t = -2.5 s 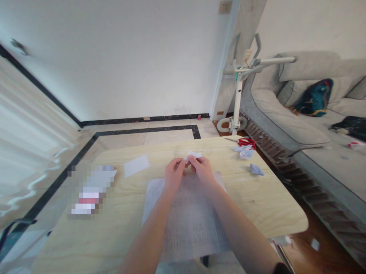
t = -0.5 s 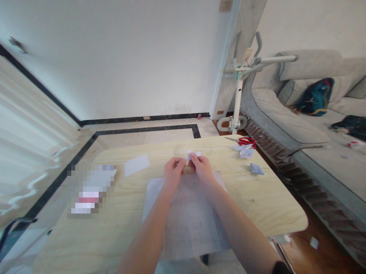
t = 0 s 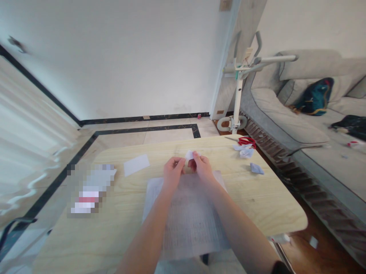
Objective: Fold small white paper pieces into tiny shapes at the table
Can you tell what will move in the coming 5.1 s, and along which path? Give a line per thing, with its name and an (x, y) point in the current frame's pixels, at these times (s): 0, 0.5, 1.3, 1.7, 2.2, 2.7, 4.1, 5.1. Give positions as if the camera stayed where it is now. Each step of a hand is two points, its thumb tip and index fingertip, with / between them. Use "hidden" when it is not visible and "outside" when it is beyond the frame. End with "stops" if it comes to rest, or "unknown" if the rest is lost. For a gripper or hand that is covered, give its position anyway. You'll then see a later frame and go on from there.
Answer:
small folded white paper: (190, 155) (190, 155) (189, 156) (190, 156) (188, 157) (186, 157) (182, 156) (187, 155)
left hand: (184, 159)/(185, 164) (187, 160)/(188, 166) (185, 160)/(185, 159) (186, 159)/(185, 161) (185, 160)/(186, 171) stops
right hand: (194, 151)/(190, 166) (196, 151)/(190, 164) (195, 151)/(192, 163) (195, 151)/(192, 164) (193, 152)/(191, 167) (193, 152)/(190, 168) (189, 155)/(189, 166) (187, 158)/(186, 163)

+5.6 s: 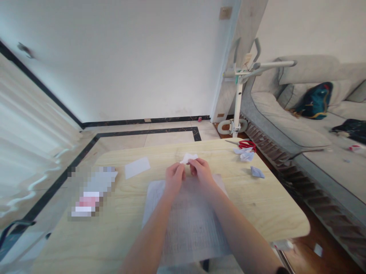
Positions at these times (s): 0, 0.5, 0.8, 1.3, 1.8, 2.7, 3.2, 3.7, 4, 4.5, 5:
left hand: (182, 165)/(183, 177) (184, 163)/(184, 172) (182, 162)/(182, 172) (180, 161)/(181, 170) (182, 162)/(179, 157) (186, 164)/(190, 162) (183, 163)/(185, 161) (181, 162)/(183, 160) (181, 162)/(182, 160) (183, 163)/(181, 155) (181, 163)/(181, 156)

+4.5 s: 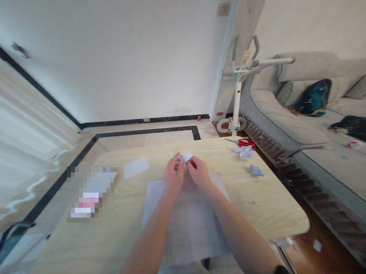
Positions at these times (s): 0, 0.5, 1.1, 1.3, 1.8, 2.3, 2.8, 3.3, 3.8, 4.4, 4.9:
left hand: (182, 162)/(180, 154) (180, 163)/(180, 156) (182, 161)/(181, 155) (181, 162)/(181, 156) (181, 162)/(182, 157) (181, 163)/(184, 159) (186, 169)/(187, 159) (185, 167)/(186, 159) (181, 166)/(182, 159) stops
right hand: (188, 163)/(186, 165) (187, 164)/(186, 167) (188, 163)/(185, 165) (188, 163)/(186, 165) (187, 163)/(187, 166) (188, 164)/(187, 164) (191, 164)/(191, 159) (189, 163)/(192, 162) (188, 166)/(186, 159) stops

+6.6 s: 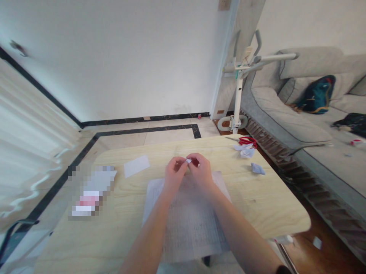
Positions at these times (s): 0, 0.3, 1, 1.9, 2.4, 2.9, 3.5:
left hand: (187, 162)/(186, 162) (184, 163)/(184, 162) (187, 166)/(189, 165) (190, 169)/(192, 170) (190, 169)/(192, 169) (188, 166)/(188, 158) (185, 163)/(184, 164)

